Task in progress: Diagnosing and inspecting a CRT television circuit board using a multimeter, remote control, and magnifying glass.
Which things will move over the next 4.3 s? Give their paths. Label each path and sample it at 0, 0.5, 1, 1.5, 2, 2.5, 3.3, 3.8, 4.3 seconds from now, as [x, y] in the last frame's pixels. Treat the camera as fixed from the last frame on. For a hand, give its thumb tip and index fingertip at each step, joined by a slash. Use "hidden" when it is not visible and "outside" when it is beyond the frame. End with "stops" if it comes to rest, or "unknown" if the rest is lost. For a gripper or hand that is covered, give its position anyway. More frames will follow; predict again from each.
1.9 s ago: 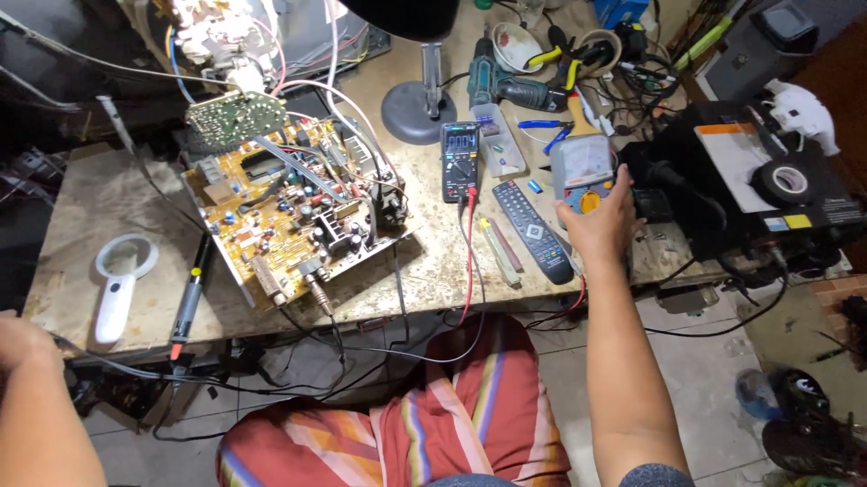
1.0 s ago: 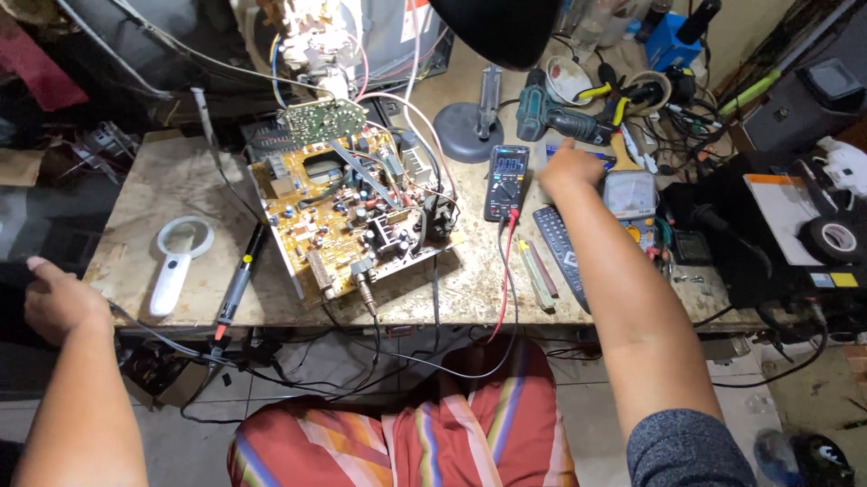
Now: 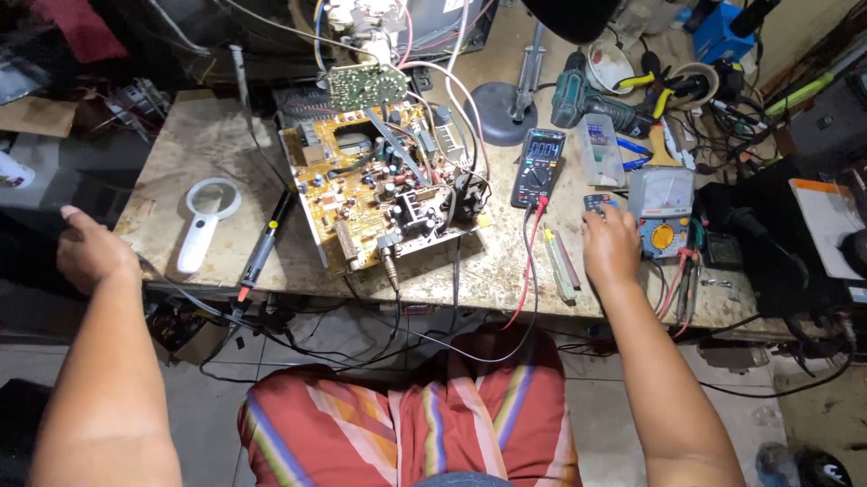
black remote control: [603, 216] [606, 256] stops
pale utility knife with yellow tip: [558, 266] [551, 247] [571, 229] [577, 247] stops
left hand: [62, 210]/[98, 227] [45, 218]/[81, 238] [38, 216]/[81, 239] [35, 218]/[75, 240] [40, 220]/[79, 241] [37, 220]/[76, 241] [33, 223]/[75, 246] [46, 215]/[76, 227] [55, 215]/[87, 225]
right hand: [589, 228]/[586, 215] [553, 268]/[550, 257] [546, 258]/[555, 253] [534, 276]/[543, 272] [542, 284]/[549, 277] [541, 288]/[548, 282] [540, 289]/[545, 280] [548, 285]/[554, 282] [560, 280]/[564, 279]

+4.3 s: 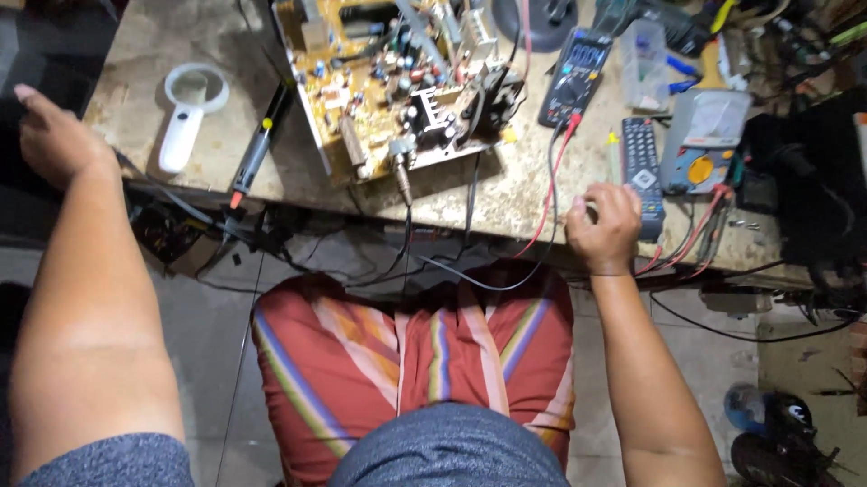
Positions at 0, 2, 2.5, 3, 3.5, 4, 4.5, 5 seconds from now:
red multimeter test probe: hidden [668, 234] [689, 251] [542, 88] [468, 41] [445, 2] stops
left hand: [18, 92]/[59, 111] [59, 110]/[91, 97] [7, 93]/[50, 129] [4, 91]/[52, 124] stops
right hand: [581, 201]/[585, 199] [673, 256]/[681, 257] [677, 261]/[675, 231] [570, 142]/[589, 115] [484, 61]/[485, 40] [455, 18]/outside stops

